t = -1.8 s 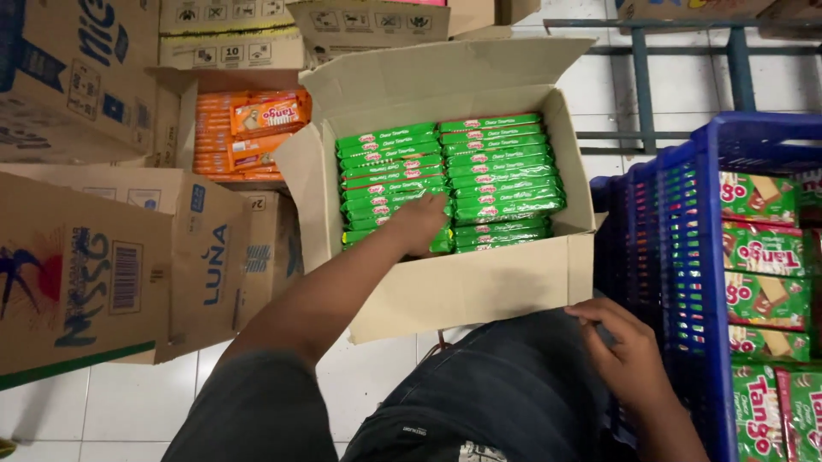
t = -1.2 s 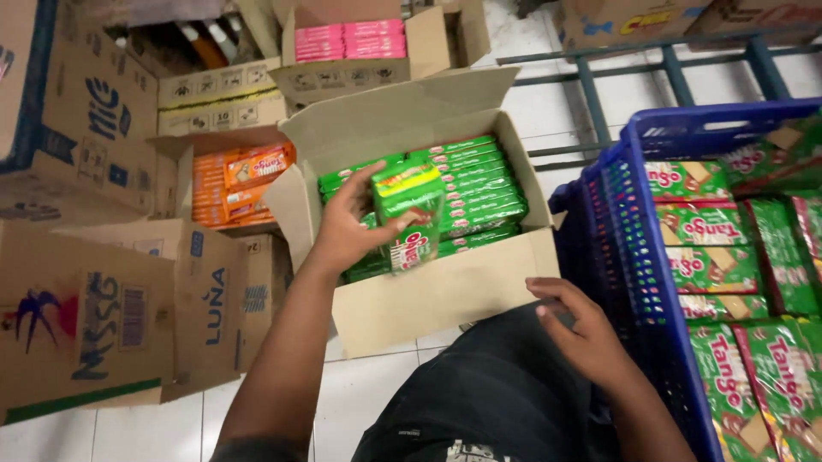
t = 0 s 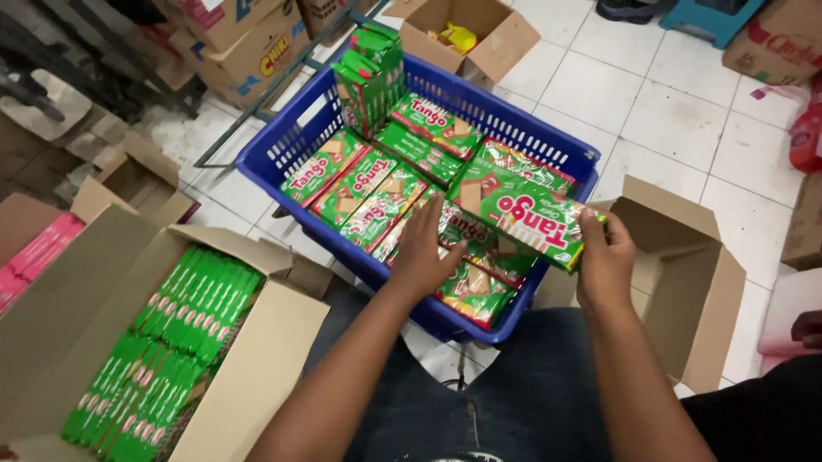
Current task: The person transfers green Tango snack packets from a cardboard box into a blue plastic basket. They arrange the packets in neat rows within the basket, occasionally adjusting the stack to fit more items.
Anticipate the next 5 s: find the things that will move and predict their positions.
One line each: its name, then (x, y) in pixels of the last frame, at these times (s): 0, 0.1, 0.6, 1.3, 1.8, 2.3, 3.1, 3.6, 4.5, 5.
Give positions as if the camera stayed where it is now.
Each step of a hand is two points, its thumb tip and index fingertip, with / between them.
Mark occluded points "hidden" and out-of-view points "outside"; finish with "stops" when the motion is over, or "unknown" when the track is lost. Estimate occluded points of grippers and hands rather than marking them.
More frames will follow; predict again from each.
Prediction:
green Tango wafer packet bundle: (520, 212) (516, 203) (494, 199) (490, 190) (497, 184) (496, 182) (498, 179) (502, 184) stops
left hand: (466, 247)/(439, 196) (473, 251)/(445, 203) (469, 250)/(451, 223) (470, 248)/(452, 220) (471, 247)/(452, 221) (470, 248)/(452, 220) (469, 240)/(451, 214) (478, 210)/(460, 171) (266, 378)/(259, 357) (221, 403)/(179, 381)
right hand: (580, 211)/(578, 206) (568, 199)/(569, 194) (532, 193)/(529, 186) (487, 212)/(499, 173) (504, 208)/(507, 179) (501, 217)/(502, 171) (509, 217)/(505, 180) (507, 218)/(504, 178) (448, 280)/(447, 259) (264, 365)/(252, 364)

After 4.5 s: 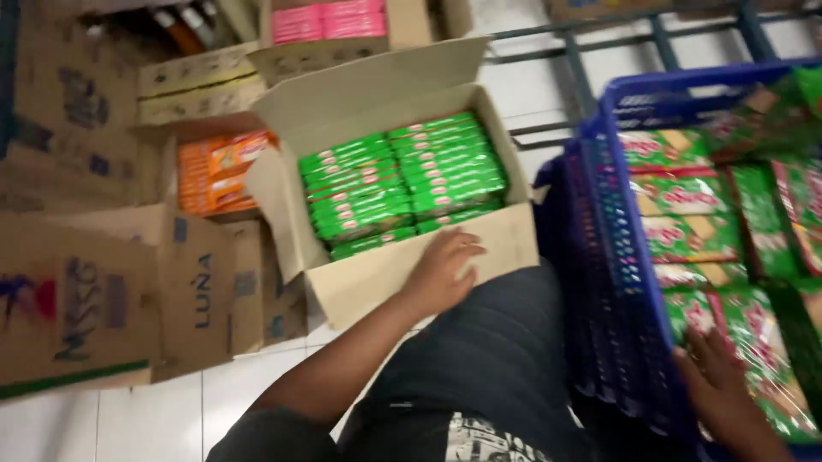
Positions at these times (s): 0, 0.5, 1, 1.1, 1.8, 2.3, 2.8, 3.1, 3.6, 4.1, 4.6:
green Tango wafer packet bundle: (362, 216) (362, 216) (363, 216) (365, 215) (489, 222) (678, 318) outside outside outside outside outside
left hand: (475, 271)/(487, 252) (387, 238)/(377, 196) (366, 232)/(368, 200) (362, 231)/(367, 200) (479, 230)/(465, 208) (669, 274)/(647, 237) outside outside outside outside outside
right hand: (679, 350)/(685, 329) (491, 264)/(481, 253) (462, 264)/(449, 255) (477, 265)/(463, 258) (533, 301)/(543, 257) (685, 395)/(705, 376) outside outside outside outside (808, 358)/outside

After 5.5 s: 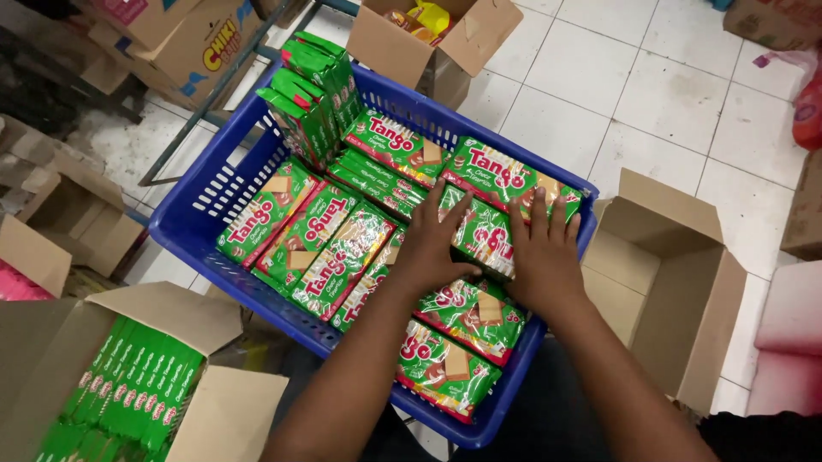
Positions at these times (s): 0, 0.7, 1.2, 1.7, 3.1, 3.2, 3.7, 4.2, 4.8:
green Tango wafer packet bundle: (168, 397) (168, 397) (168, 397) (168, 397) (168, 394) (143, 414) outside (294, 446) (342, 256)
left hand: (476, 271)/(466, 192) (475, 250)/(476, 195) (461, 266)/(455, 218) (262, 414)/(248, 387) (184, 435)/(146, 412) (155, 448)/(118, 429) outside (200, 414)/(215, 378) (280, 259)/(287, 247)
right hand: (505, 284)/(515, 202) (478, 257)/(520, 205) (529, 262)/(520, 248) (436, 369)/(428, 328) outside outside outside/(245, 412) (364, 454)/(357, 401) (378, 289)/(389, 273)

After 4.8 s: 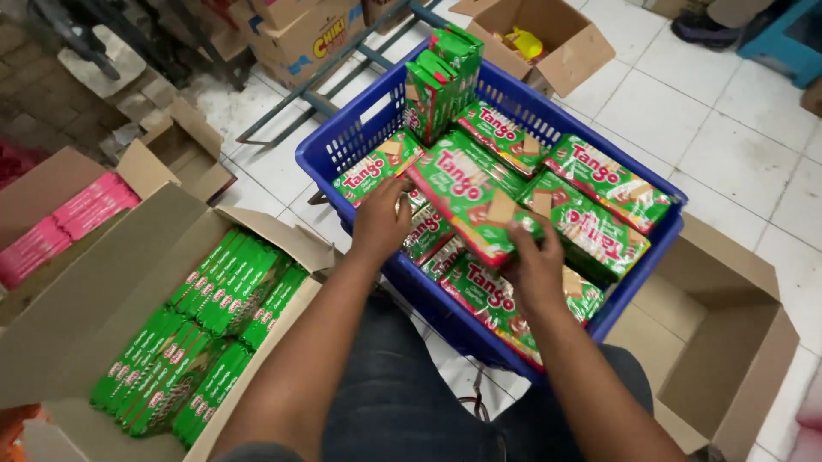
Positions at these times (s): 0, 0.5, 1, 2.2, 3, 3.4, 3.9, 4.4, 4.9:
green Tango wafer packet bundle: (469, 199) (411, 220) (411, 222) (413, 230) stops
green Tango wafer packet bundle: (157, 379) (157, 379) (157, 379) (157, 379) (157, 379) (157, 379) (157, 379) (167, 375) (181, 375)
left hand: (404, 199)/(412, 190) (415, 194)/(398, 173) (421, 198)/(401, 187) (421, 206)/(397, 174) (415, 203)/(403, 172) (388, 262)/(375, 241) (206, 384)/(152, 371) (199, 399)/(164, 374) (187, 402)/(169, 377)
right hand: (506, 225)/(512, 216) (433, 233)/(439, 213) (432, 245)/(432, 216) (470, 231)/(475, 220) (450, 243)/(444, 214) (448, 261)/(430, 238) (363, 357)/(343, 344) (356, 374)/(344, 365) (359, 376)/(345, 371)

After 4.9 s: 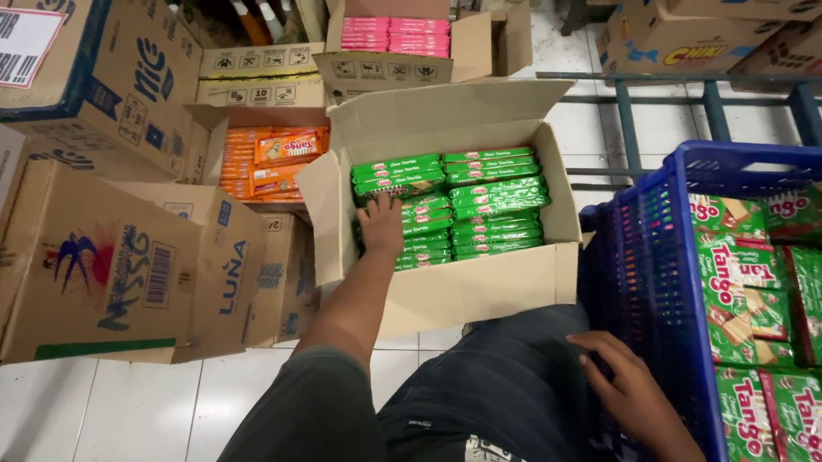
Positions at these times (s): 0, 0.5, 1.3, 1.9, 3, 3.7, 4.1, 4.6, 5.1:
green Tango wafer packet bundle: (414, 212) (435, 185) outside outside outside outside (807, 263) (792, 293) (782, 296)
left hand: (389, 230)/(396, 202) (431, 222)/(405, 196) (751, 356)/(734, 341) (732, 305)/(745, 289) (739, 307)/(756, 287) (743, 310)/(760, 283) (743, 306)/(745, 284) (742, 306)/(754, 283) (752, 311)/(769, 282)
right hand: (582, 359)/(568, 343) (596, 358)/(579, 340) outside outside (800, 359)/outside outside (810, 263)/outside (808, 302)/(800, 289) (790, 309)/(789, 315)

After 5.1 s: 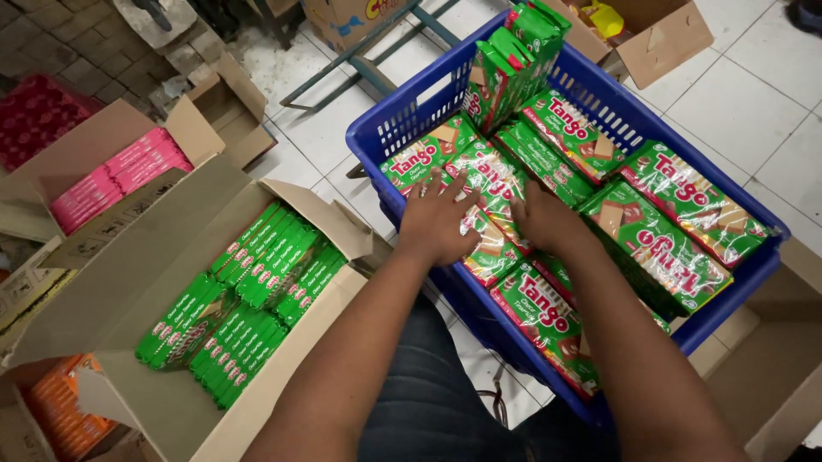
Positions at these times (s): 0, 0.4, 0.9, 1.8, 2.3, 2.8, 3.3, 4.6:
green Tango wafer packet bundle: (276, 262) (276, 262) (276, 262) (276, 262) (276, 262) (281, 261) (292, 264) (500, 316)
left hand: (475, 233)/(478, 194) (477, 234)/(478, 194) (480, 236)/(479, 194) (477, 239)/(482, 204) (315, 332)/(311, 316) (290, 307)/(245, 273) (291, 304)/(257, 286) (435, 258)/(430, 237)
right hand: (507, 201)/(520, 197) (509, 202)/(529, 211) (515, 235)/(523, 195) (517, 300)/(524, 256) (494, 343)/(473, 351) (392, 355)/(379, 358) (408, 356)/(397, 358) (563, 357)/(576, 316)

